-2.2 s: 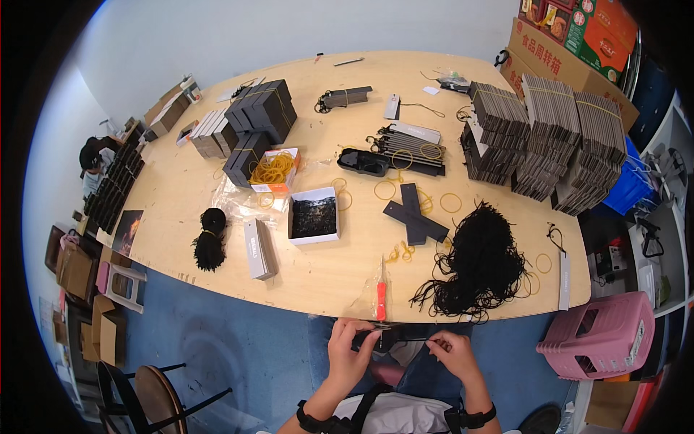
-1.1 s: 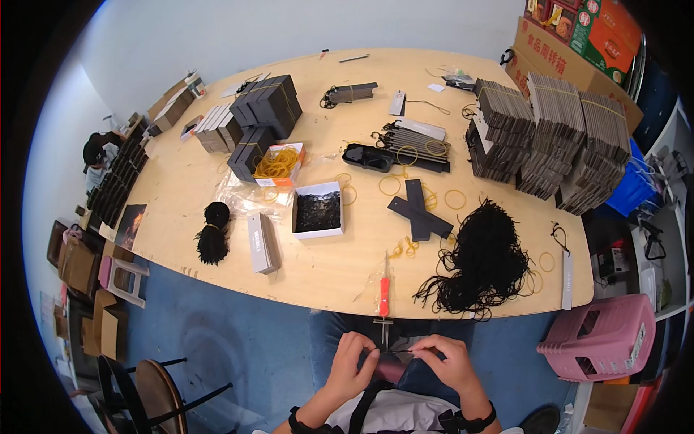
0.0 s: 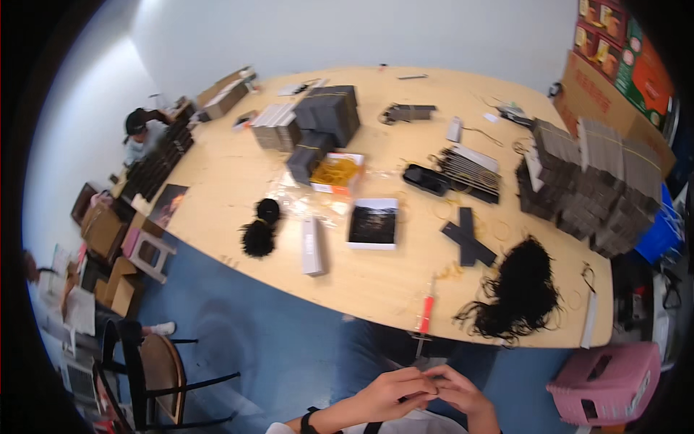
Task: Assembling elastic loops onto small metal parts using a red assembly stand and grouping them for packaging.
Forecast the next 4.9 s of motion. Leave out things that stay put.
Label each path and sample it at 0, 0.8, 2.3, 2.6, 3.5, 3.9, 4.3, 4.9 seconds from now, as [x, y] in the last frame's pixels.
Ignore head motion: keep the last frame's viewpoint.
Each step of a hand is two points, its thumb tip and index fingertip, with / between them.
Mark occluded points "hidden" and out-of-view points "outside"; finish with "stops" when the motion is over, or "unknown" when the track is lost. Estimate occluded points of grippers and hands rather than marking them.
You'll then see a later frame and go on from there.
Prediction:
black cord loop: [432, 388] [406, 352] hidden hidden hidden hidden hidden hidden
dark rectangular hang tag: [435, 369] [448, 377] [389, 343] hidden hidden hidden hidden hidden
black cord loop: hidden hidden [471, 314] [523, 296] hidden hidden hidden [455, 364]
handful of small black safety pins: hidden hidden hidden hidden hidden hidden [388, 213] [395, 271]
left hand: [430, 397]/[436, 393] [379, 330]/[385, 336] [400, 337]/[402, 329] [414, 314]/[416, 304] [382, 222]/[387, 220] [388, 232]/[386, 223] [387, 219]/[387, 215] [394, 271]/[396, 266]
right hand: [437, 393]/[425, 373] [435, 386]/[435, 360] [458, 316]/[462, 312] [534, 300]/[539, 302] [498, 334]/[500, 332] [487, 342]/[486, 340] [480, 350]/[479, 349] [458, 357]/[458, 355]

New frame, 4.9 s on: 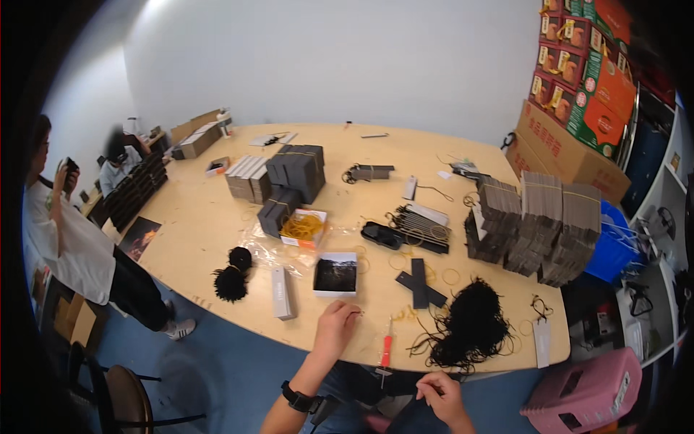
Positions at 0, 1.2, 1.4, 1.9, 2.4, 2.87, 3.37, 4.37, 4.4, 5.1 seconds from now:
black cord loop: [418, 392] [398, 369] [397, 370] [397, 372] [364, 361] [405, 390] [407, 397] [408, 404] stops
left hand: [355, 315]/[357, 311] [388, 372]/[389, 358] [391, 376]/[390, 357] [392, 379]/[389, 362] [349, 354]/[348, 355] [399, 397]/[401, 394] [396, 410]/[400, 408] [404, 409]/[406, 403] [403, 409]/[406, 403] [403, 407]/[406, 410]
right hand: [420, 386]/[420, 384] [404, 375]/[407, 367] [404, 374]/[407, 366] [404, 373]/[404, 372] [446, 402]/[437, 400] [415, 386]/[412, 385] [413, 400]/[412, 394] [407, 408]/[410, 403] stops

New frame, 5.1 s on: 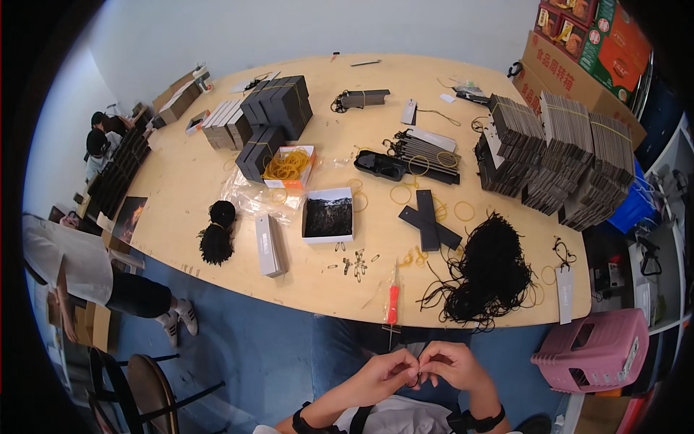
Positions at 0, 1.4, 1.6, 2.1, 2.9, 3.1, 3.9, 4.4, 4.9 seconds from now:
black cord loop: [419, 373] [406, 362] [407, 363] [404, 367] [402, 367] [401, 366] [399, 356] stops
left hand: [415, 373]/[418, 375] [412, 364]/[413, 363] [408, 371]/[411, 370] [401, 374]/[404, 371] [402, 375]/[404, 371] [402, 373]/[404, 370] [401, 361]/[400, 354] stops
right hand: [421, 369]/[420, 366] [417, 360]/[419, 357] [417, 361]/[417, 358] [410, 366]/[412, 362] [413, 367]/[419, 362] [411, 367]/[414, 360] [412, 358]/[415, 354] stops

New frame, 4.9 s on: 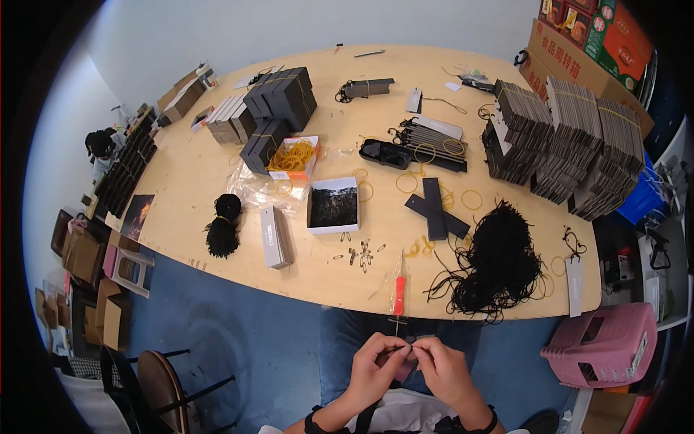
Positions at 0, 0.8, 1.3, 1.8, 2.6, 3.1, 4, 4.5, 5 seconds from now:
right hand: [415, 351]/[417, 346] [415, 352]/[418, 342] [415, 351]/[419, 337] [421, 353]/[419, 348] [422, 349]/[420, 343] [422, 354]/[422, 351] [422, 359]/[425, 354] stops

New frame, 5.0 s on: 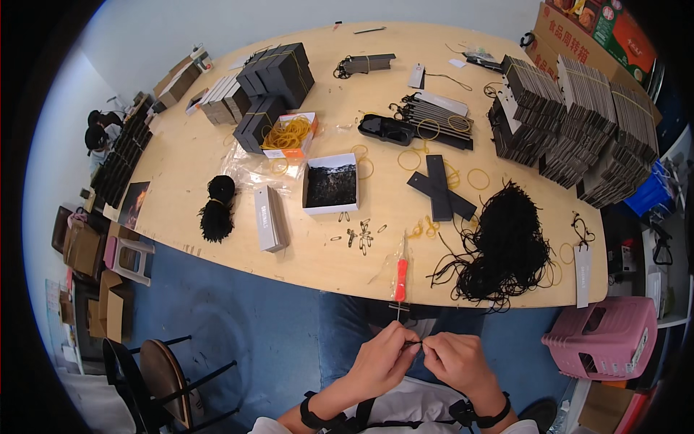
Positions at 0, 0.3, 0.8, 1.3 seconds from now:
left hand: [414, 349]/[413, 342] [415, 351]/[414, 343] [415, 363]/[418, 354] [413, 355]/[413, 346]
right hand: [428, 348]/[430, 346] [428, 352]/[434, 350] [425, 364]/[428, 359] [425, 356]/[429, 351]

